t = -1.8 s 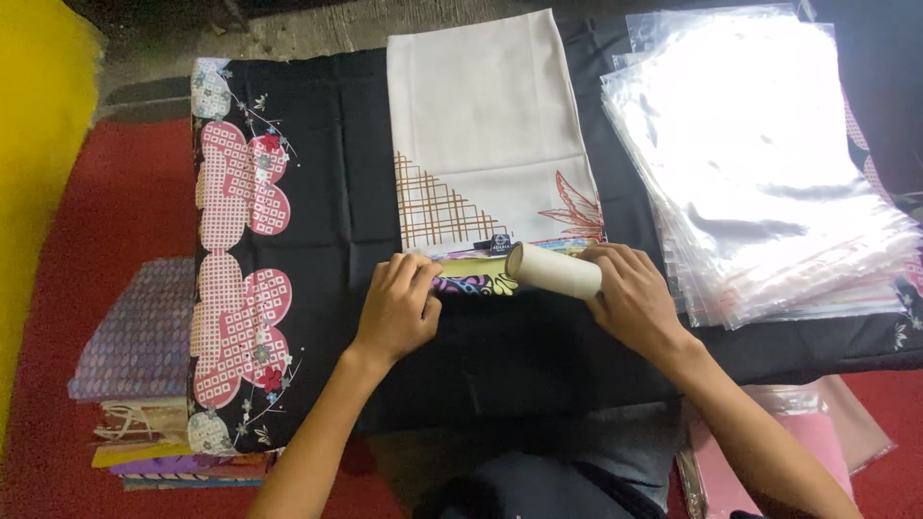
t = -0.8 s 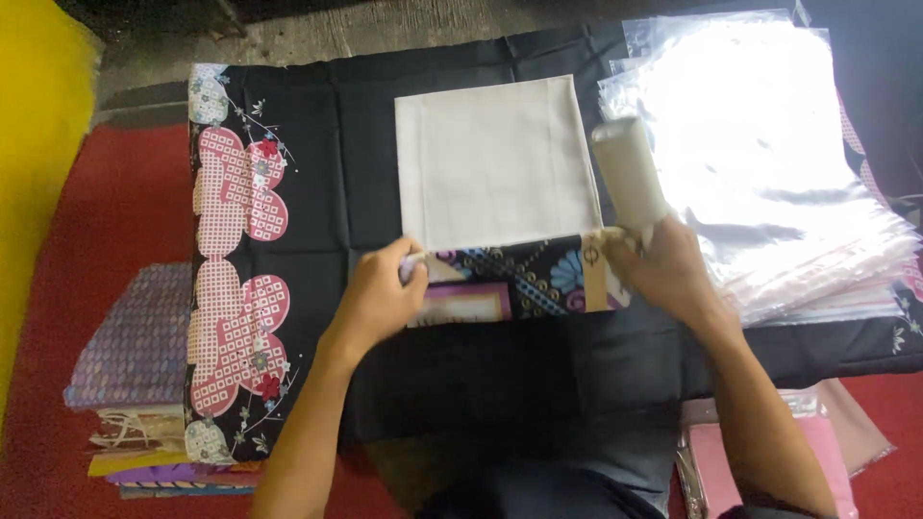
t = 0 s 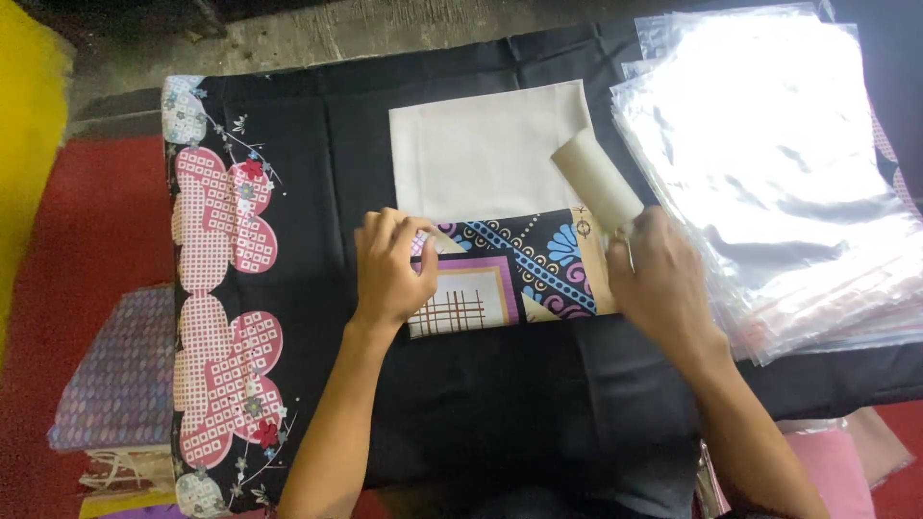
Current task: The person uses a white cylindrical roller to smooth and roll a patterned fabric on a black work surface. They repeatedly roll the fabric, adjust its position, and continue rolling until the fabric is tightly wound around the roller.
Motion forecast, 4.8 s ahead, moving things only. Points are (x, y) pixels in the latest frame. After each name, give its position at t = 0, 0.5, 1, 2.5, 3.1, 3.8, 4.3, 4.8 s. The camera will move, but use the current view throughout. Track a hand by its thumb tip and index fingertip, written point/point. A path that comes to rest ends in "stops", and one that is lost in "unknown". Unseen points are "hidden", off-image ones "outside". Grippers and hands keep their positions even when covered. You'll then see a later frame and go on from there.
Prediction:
white lint roller: (600, 182) (574, 254) (564, 278) (492, 328) (449, 329) (486, 214) (567, 209) (590, 241)
folded patterned fabric bundle: (498, 216) (499, 218) (501, 216) (504, 218) (504, 216) (503, 197) (499, 214) (500, 213)
left hand: (430, 241)/(430, 235) (434, 250)/(439, 241) (435, 250)/(438, 240) (411, 237)/(430, 249) (387, 226)/(429, 237) (414, 239)/(423, 232) (431, 246)/(435, 236) (431, 248)/(434, 235)
right hand: (610, 242)/(634, 228) (602, 305)/(615, 297) (599, 327)/(608, 319) (532, 373)/(543, 369) (503, 353)/(506, 337) (529, 262)/(537, 248) (592, 257)/(602, 249) (622, 287)/(634, 280)

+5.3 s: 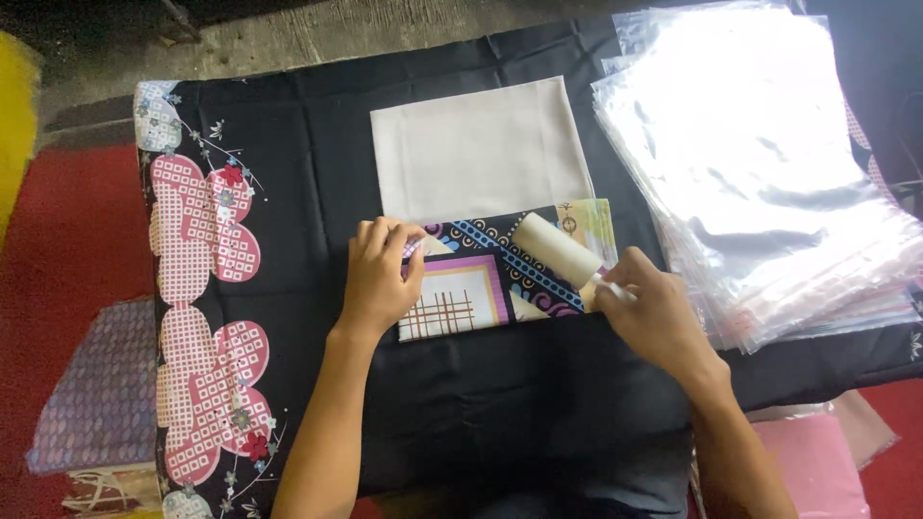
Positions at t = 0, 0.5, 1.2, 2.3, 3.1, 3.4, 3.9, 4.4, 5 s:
white lint roller: (560, 251) (572, 274) (568, 264) (441, 285) (437, 189) (468, 135) (511, 157) (541, 184) (556, 217)
folded patterned fabric bundle: (487, 213) (487, 211) (490, 214) (502, 255) (507, 269) stops
left hand: (419, 251)/(424, 238) (419, 249)/(424, 237) (445, 349)/(450, 314) (346, 188)/(351, 201) (406, 222)/(408, 221) (409, 223)/(411, 216) (416, 225)/(414, 189) stops
right hand: (595, 290)/(610, 279) (620, 311)/(625, 299) (599, 327)/(616, 300) (493, 295)/(495, 274) (490, 213)/(490, 194) (508, 176)/(511, 156) (547, 197)/(551, 185) (581, 223)/(581, 210) (599, 259)/(599, 240)

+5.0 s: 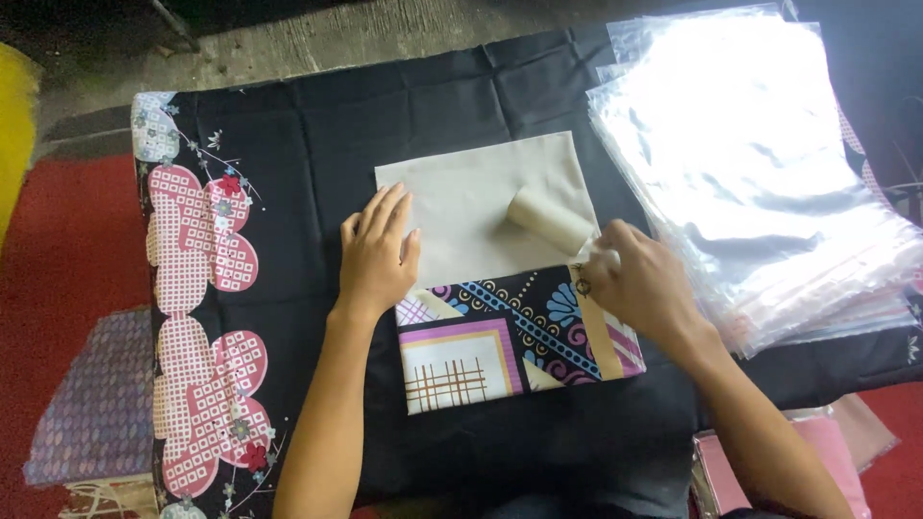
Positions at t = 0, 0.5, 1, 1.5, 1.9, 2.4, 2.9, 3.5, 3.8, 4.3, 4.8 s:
white lint roller: (552, 222) (567, 245) (556, 191) (434, 275) (422, 150) (568, 245) (606, 150) (549, 67) (572, 172) (592, 247) (565, 247)
folded patterned fabric bundle: (498, 275) (499, 275) (501, 274) (496, 299) (500, 274) (500, 273) (505, 265) (493, 230) (489, 230) (494, 241) (503, 280)
left hand: (417, 232)/(412, 197) (418, 232)/(413, 197) (412, 230)/(409, 193) (353, 210)/(367, 181) (409, 246)/(411, 249) (428, 300)/(429, 291) (412, 275)/(412, 272) (392, 173)/(389, 160) (408, 262)/(385, 226) (415, 334)/(403, 310) (436, 273)/(440, 242)
right hand: (596, 264)/(596, 245) (610, 289)/(620, 268) (590, 237)/(600, 218) (488, 278)/(483, 259) (466, 170)/(471, 154) (590, 292)/(602, 255) (605, 245)/(613, 210) (558, 137)/(577, 115) (590, 225)/(609, 210) (615, 296)/(630, 288) (604, 315)/(610, 283)

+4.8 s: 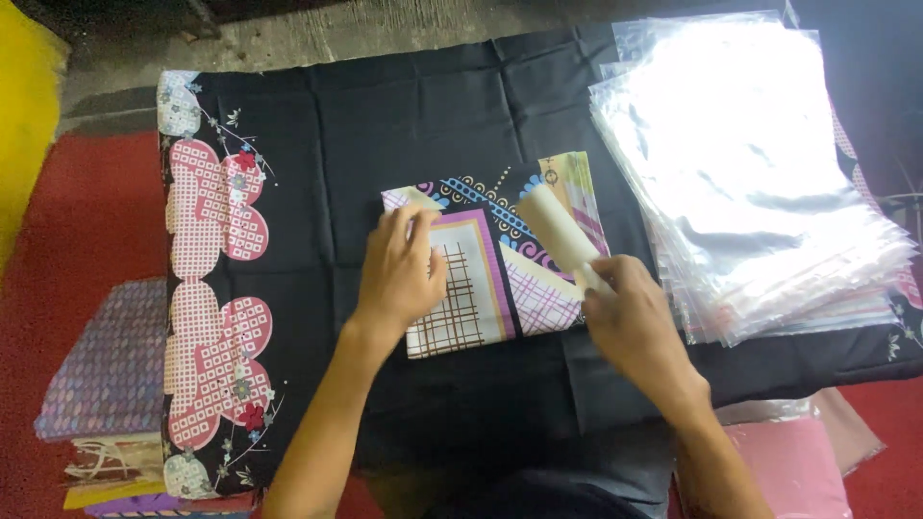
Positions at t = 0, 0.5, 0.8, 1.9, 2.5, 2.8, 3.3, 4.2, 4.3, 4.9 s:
white lint roller: (558, 231) (551, 188) (576, 177) (619, 255) (621, 274) (512, 303) (466, 294) (458, 164) (479, 186) (582, 176)
left hand: (434, 250)/(439, 220) (439, 217)/(453, 193) (440, 216)/(452, 193) (442, 218)/(451, 194) (439, 220)/(444, 193) (435, 214)/(442, 195) (410, 206)/(436, 183) (403, 203)/(415, 197) (414, 207)/(423, 194) (422, 211)/(433, 191)
right hand: (592, 297)/(600, 267) (567, 243)/(571, 228) (581, 245)/(591, 231) (632, 325)/(639, 306) (633, 349)/(645, 327) (550, 366)/(551, 344) (518, 342)/(516, 322) (499, 211)/(503, 187) (519, 241)/(525, 217) (599, 240)/(605, 227)

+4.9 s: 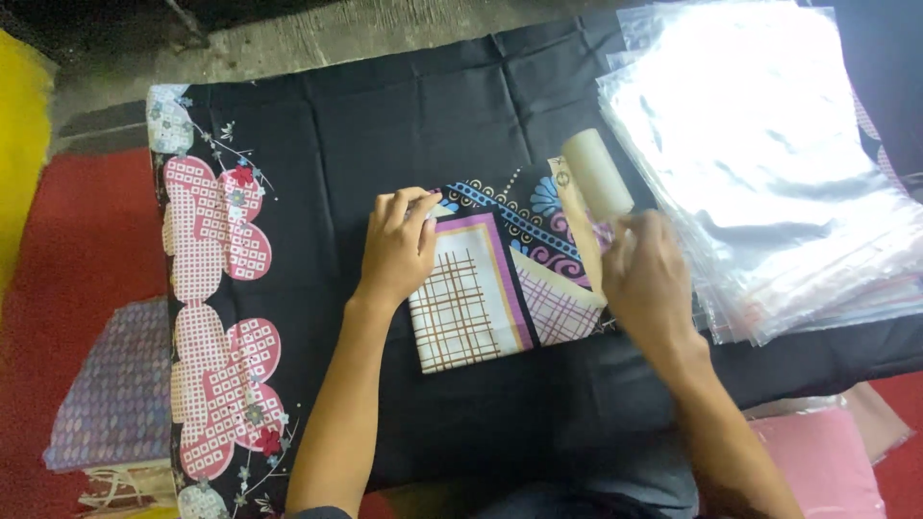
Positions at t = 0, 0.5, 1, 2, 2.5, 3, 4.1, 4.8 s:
white lint roller: (597, 176) (620, 212) (615, 264) (516, 307) (457, 314) (429, 222) (537, 237) (593, 285)
left hand: (430, 220)/(440, 198) (432, 220)/(442, 198) (433, 221)/(439, 195) (422, 214)/(436, 202) (390, 201)/(418, 187) (365, 213)/(374, 209) (410, 226)/(428, 203) (418, 224)/(429, 200)
right hand: (618, 242)/(623, 229) (633, 279)/(641, 265) (634, 339)/(645, 317) (563, 367)/(559, 353) (520, 349)/(513, 339) (483, 233)/(479, 222) (565, 296)/(571, 283) (615, 354)/(619, 337)

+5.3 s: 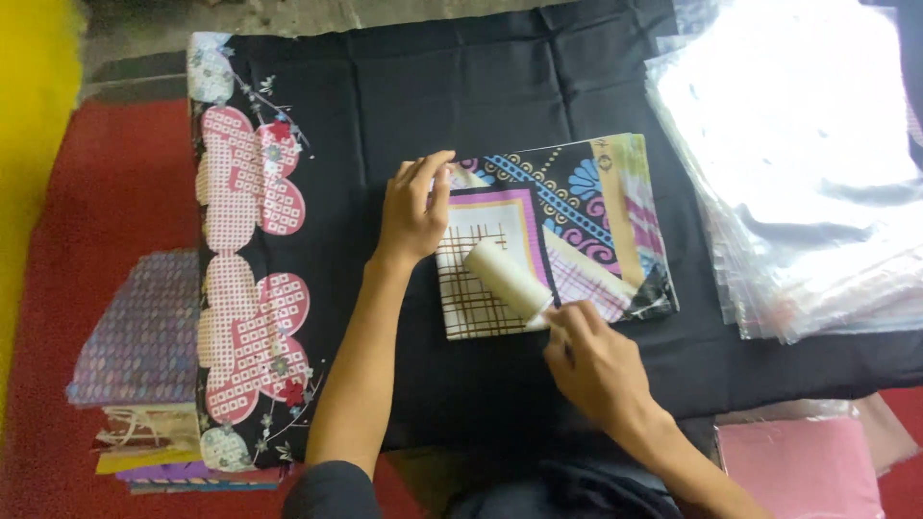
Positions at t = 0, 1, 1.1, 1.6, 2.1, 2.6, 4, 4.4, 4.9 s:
white lint roller: (509, 283) (449, 291) (424, 325) (564, 153) outside (828, 21) (626, 143) (616, 183) (588, 253)
folded patterned fabric bundle: (548, 238) (550, 236) (549, 238) (529, 229) (608, 262) (573, 253) (551, 246) (546, 246) (541, 250)
left hand: (444, 172)/(455, 155) (422, 181)/(453, 181) (427, 186)/(452, 183) (443, 240)/(460, 192) (472, 240)/(465, 230) (470, 169)/(451, 194) (494, 197)/(489, 156) stops
right hand: (552, 337)/(553, 321) (494, 331)/(496, 294) (471, 356)/(472, 321) (533, 238)/(549, 229) (766, 252)/(763, 255) (706, 124)/(716, 121) (640, 216)/(647, 204) (629, 248)/(637, 235) (608, 321)/(613, 313)

